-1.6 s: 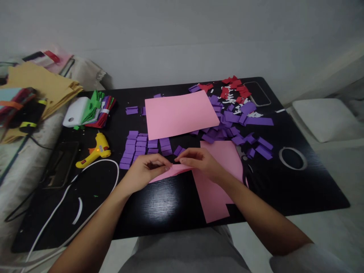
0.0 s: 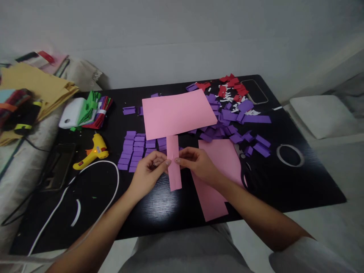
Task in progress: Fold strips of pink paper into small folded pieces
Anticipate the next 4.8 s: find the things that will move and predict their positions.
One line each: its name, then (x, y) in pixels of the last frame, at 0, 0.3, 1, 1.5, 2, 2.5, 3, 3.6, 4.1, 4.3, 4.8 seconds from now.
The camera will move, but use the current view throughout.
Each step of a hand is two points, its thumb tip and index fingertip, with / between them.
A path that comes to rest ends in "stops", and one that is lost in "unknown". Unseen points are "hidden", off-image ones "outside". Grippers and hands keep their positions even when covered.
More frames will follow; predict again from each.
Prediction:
folded pink paper strip: (173, 162) (174, 166) (174, 172) (173, 171) (173, 172) (170, 171) (171, 167) stops
left hand: (171, 160)/(168, 162) (173, 161)/(168, 161) (165, 164)/(172, 165) (171, 162)/(171, 161) stops

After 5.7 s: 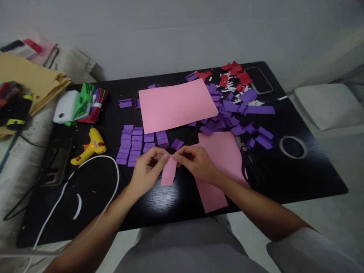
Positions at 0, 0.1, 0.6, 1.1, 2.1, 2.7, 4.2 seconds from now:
folded pink paper strip: (169, 170) (168, 171) (168, 171) (168, 173) (174, 143) (180, 147) (173, 141)
left hand: (169, 155)/(168, 158) (168, 155)/(167, 158) (170, 156)/(169, 159) (168, 151)/(168, 157) (171, 162)/(173, 162) (174, 168)/(182, 166) (170, 157)/(171, 154)
right hand: (171, 156)/(172, 161) (170, 156)/(171, 161) (170, 157)/(172, 162) (173, 159)/(168, 159) (173, 152)/(178, 142) (175, 149)/(182, 147) (172, 157)/(175, 146)

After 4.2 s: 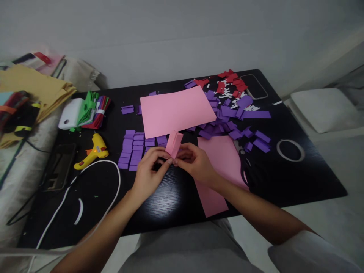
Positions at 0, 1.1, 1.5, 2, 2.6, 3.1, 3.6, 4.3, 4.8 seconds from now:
folded pink paper strip: (173, 145) (175, 147) (177, 148) (175, 156) (175, 157) (174, 156) (174, 156) (172, 150) (173, 152)
left hand: (171, 160)/(171, 158) (169, 160)/(172, 159) (169, 163)/(172, 161) (171, 162)/(166, 148) (174, 161)/(167, 150) (174, 160)/(166, 151) stops
right hand: (172, 161)/(175, 150) (172, 162)/(174, 151) (177, 155)/(179, 153) (176, 159)/(174, 156) (176, 161)/(174, 157) (177, 159)/(174, 157) (175, 159)/(176, 155) (174, 163)/(176, 156) (172, 163)/(174, 157)

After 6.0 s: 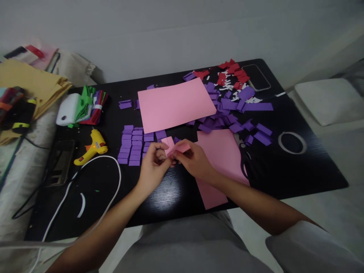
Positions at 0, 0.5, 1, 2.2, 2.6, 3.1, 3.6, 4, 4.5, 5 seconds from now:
folded pink paper strip: (173, 147) (171, 149) (170, 150) (167, 149) (175, 140) (175, 140) (176, 140) (176, 140) (174, 141) (173, 141)
left hand: (176, 155)/(167, 149) (161, 152)/(163, 140) (157, 152)/(161, 142) (161, 156)/(168, 154) (172, 156)/(169, 156) (173, 155)/(171, 160) (173, 155)/(172, 159) (171, 155)/(172, 158) stops

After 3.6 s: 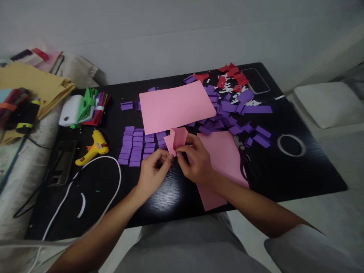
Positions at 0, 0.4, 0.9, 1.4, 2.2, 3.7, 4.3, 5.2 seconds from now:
folded pink paper strip: (176, 141) (176, 141) (174, 143) (173, 142) (170, 144) (167, 149) (169, 149) (171, 150)
left hand: (173, 156)/(172, 160) (171, 156)/(172, 160) (171, 155)/(171, 160) (171, 154)/(172, 159) (172, 156)/(167, 151) (166, 155)/(166, 151) (167, 155)/(166, 150) (171, 155)/(170, 153)
right hand: (180, 153)/(176, 153) (176, 155)/(176, 157) (175, 157)/(172, 158) (176, 157)/(170, 156) (176, 157)/(169, 156) (169, 163)/(171, 152) (172, 156)/(171, 151) (171, 154)/(175, 152)

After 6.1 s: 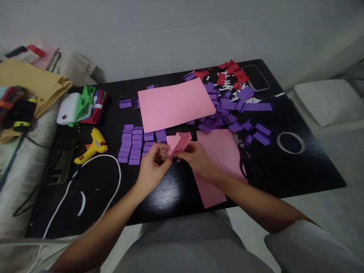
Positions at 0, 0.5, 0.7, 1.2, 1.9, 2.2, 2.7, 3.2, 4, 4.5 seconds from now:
right hand: (173, 153)/(175, 152) (173, 154)/(175, 153) (173, 154)/(174, 154) (173, 154)/(173, 154) (173, 152)/(174, 149) (171, 153)/(173, 149) (171, 151)/(173, 149) (174, 149)/(183, 134) (175, 152)/(173, 153) (174, 154)/(170, 154)

